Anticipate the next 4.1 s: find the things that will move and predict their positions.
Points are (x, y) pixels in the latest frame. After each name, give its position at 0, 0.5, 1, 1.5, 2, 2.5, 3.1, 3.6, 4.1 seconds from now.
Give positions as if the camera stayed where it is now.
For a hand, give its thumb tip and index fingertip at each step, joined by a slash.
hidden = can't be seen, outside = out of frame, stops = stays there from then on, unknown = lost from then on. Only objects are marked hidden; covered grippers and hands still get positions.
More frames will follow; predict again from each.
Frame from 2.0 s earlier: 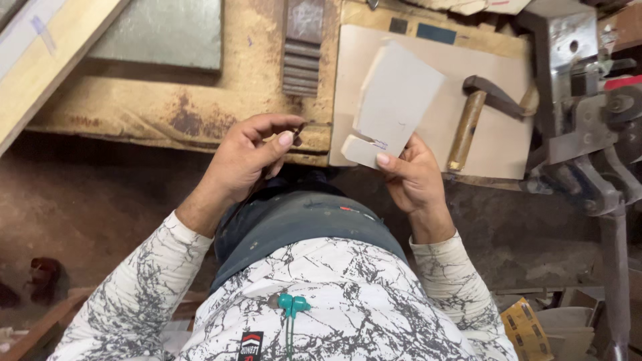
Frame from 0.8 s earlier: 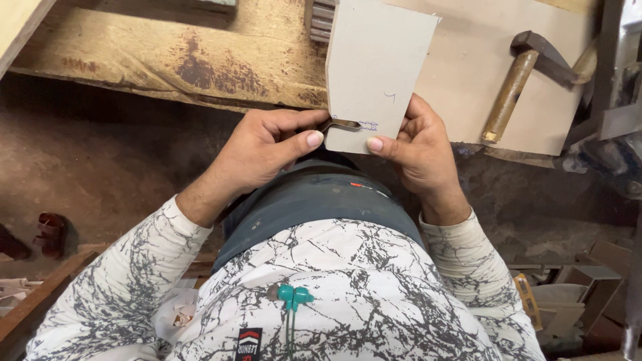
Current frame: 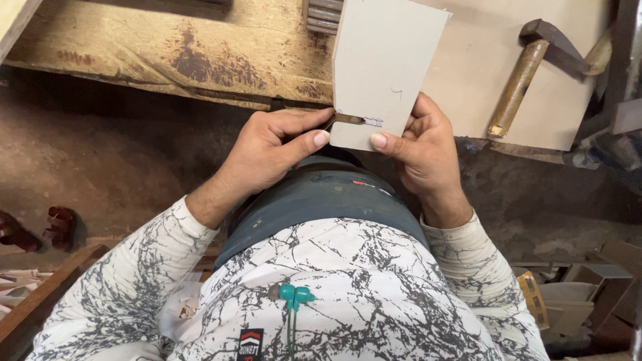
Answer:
white slotted template board: (386, 70) (423, 66) (455, 42) stops
bent metal strip: (330, 121) (333, 103) (444, 133) outside outside outside outside outside outside
long steel cutter lever: outside outside outside outside (562, 274) (567, 276) (559, 271) (550, 276) (549, 281)
left hand: (323, 138)/(330, 112) (332, 110)/(332, 90) (440, 147)/(468, 117) (551, 103)/(561, 89) (638, 7)/(635, 4) (637, 7)/(630, 7) outside (632, 7)/outside outside
right hand: (376, 134)/(382, 90) (408, 115)/(418, 79) (455, 161)/(446, 153) (563, 165)/(592, 150) (537, 270)/(551, 283) (556, 283)/(556, 287) (549, 280)/(546, 275) (546, 289)/(544, 287) (542, 287)/(542, 285)

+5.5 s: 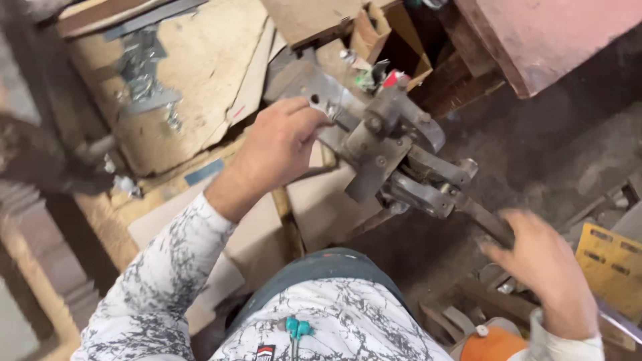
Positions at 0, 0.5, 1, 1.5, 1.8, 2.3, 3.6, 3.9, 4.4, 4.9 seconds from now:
white slotted template board: (219, 281) (219, 281) (219, 281) (228, 244) (205, 261) (173, 271) (203, 231) stops
bent metal strip: (329, 110) (249, 295) (154, 352) (198, 358) (201, 346) (202, 293) (241, 228) (275, 127) (229, 97) (313, 80)
long steel cutter lever: (512, 239) (501, 233) (501, 233) (501, 233) (501, 233) (501, 233) (501, 233) (506, 217) (516, 230) (531, 240)
left hand: (315, 133)/(319, 126) (224, 321)/(193, 285) (139, 343)/(156, 340) (182, 319)/(183, 290) (188, 310)/(192, 283) (200, 310)/(199, 284) (243, 243)/(239, 225) (255, 141)/(268, 133) (289, 95)/(300, 89) (298, 105)/(302, 99)
right hand: (482, 242)/(498, 207) (281, 272)/(266, 273) (231, 246)/(233, 195) (228, 227)/(237, 180) (207, 214)/(209, 194) (183, 226)/(184, 204) (343, 187)/(351, 167) (476, 222)/(507, 205) (509, 247)/(526, 237) (525, 255)/(540, 237)

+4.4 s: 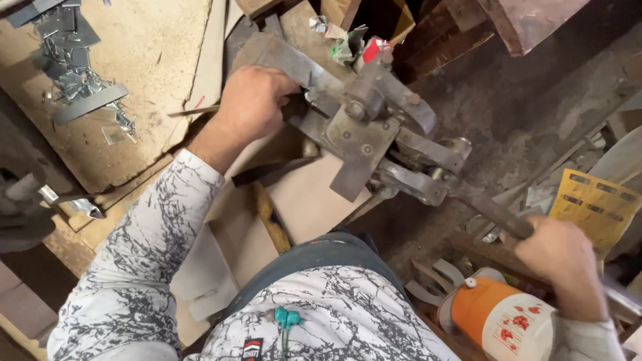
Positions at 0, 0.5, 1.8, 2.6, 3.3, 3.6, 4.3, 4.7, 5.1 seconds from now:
white slotted template board: (204, 271) (204, 271) (204, 271) (207, 306) (169, 290) (161, 291) (157, 292) (155, 293) (212, 252)
bent metal strip: (211, 109) (308, 80) (213, 101) outside outside (181, 304) (187, 299) (192, 293) (178, 301)
long steel cutter lever: (527, 231) (540, 239) (527, 234) (488, 239) stops
left hand: (282, 101)/(295, 92) (293, 111)/(297, 103) (291, 101)/(303, 95) outside/(140, 346) (170, 326)/(172, 304) (179, 324)/(179, 300) (189, 318)/(186, 299) (194, 316)/(191, 296) (180, 308)/(173, 294)
right hand: (518, 246)/(534, 234) (533, 253)/(546, 232) (516, 251)/(524, 237) (255, 328)/(198, 267) (222, 313)/(163, 259) (220, 314)/(160, 259) (214, 312)/(162, 263) (213, 310)/(157, 265) (255, 277)/(214, 217)

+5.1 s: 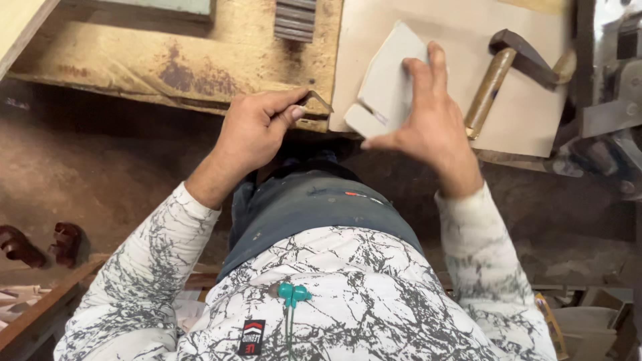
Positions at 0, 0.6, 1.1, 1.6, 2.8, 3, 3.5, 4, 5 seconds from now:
white slotted template board: (391, 85) (400, 41) (400, 41) (400, 41) (400, 41) (400, 41) (400, 41) (400, 41) (425, 44)
bent metal strip: (306, 98) (451, 87) outside outside outside outside outside (527, 166) (278, 128)
long steel cutter lever: (639, 289) (639, 289) (639, 289) (585, 279) (568, 274) (566, 269) (576, 260) outside outside
left hand: (302, 107)/(306, 87) (442, 160)/(445, 119) (562, 30)/(571, 20) outside outside outside outside (469, 175)/(481, 167) (296, 66)/(302, 37)
right hand: (367, 145)/(410, 55) (454, 157)/(453, 146) (591, 209)/outside (564, 279)/(587, 289) (548, 267)/(553, 270) (546, 271)/(549, 272) (546, 255)/(558, 266) (566, 159)/(571, 140) (393, 101)/outside

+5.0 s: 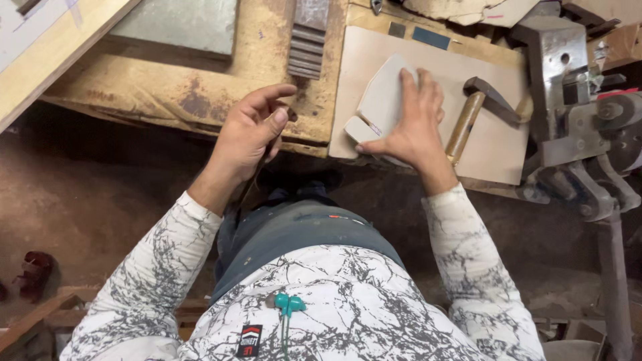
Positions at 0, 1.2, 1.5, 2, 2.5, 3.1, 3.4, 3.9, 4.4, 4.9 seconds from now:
white slotted template board: (388, 108) (311, 59) (311, 60) (307, 51) (315, 36) (370, 104) (369, 111) stops
bent metal strip: (263, 160) (293, 102) (294, 104) (297, 101) (312, 106) (296, 53) (237, 16) (244, 17) (296, 30) (300, 29)
wooden-handled hammer: (467, 117) (467, 117) (467, 117) (467, 117) (467, 117) (467, 117) (467, 117) (438, 103) (339, 12) (336, 29)
left hand: (286, 111)/(292, 90) (277, 121)/(288, 98) (277, 123)/(288, 102) (277, 125)/(293, 101) (295, 131)/(305, 103) (291, 74)/(296, 55) (287, 26)/(268, 7) (296, 26)/(275, 19) (301, 14)/(280, 15) (300, 13)/(284, 18)
right hand: (362, 150)/(406, 70) (299, 142)/(347, 33) (299, 142)/(345, 37) (303, 139)/(366, 27) (313, 140)/(385, 33) (349, 160)/(388, 87) (420, 132)/(457, 112) (424, 146)/(439, 109) (358, 68)/(347, 12) (359, 84)/(342, 33)

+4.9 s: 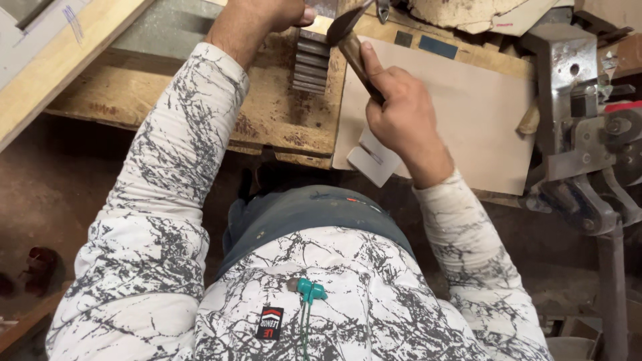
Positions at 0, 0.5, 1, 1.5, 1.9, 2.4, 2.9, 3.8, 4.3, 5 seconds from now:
white slotted template board: (377, 154) (377, 154) (385, 147) (380, 137) (378, 130) (385, 128) (403, 136) (357, 72) stops
bent metal strip: (316, 24) (336, 32) (295, 151) (333, 140) (341, 138) (344, 141) (299, 163) outside outside outside
wooden-handled hammer: (356, 58) (487, 119) (475, 123) stops
long steel cutter lever: (616, 296) (616, 296) (616, 296) hidden hidden hidden hidden (539, 289) (522, 294) (541, 295)
left hand: (316, 8)/(299, 12) (324, 33)/(303, 32) (303, 142)/(316, 115) (322, 153)/(334, 135) (323, 152)/(336, 133) (327, 158)/(338, 137) (323, 142)/(325, 124) (531, 39)/(547, 35) (514, 39)/(521, 46) (521, 38)/(528, 46)
right hand: (378, 95)/(362, 42) (460, 136)/(471, 107) (350, 179)/(386, 100) (331, 172)/(392, 96) (333, 171)/(400, 96) (340, 174)/(405, 99) (355, 175)/(412, 98) (499, 269)/(517, 286) (495, 292)/(506, 297) (510, 296)/(514, 291)

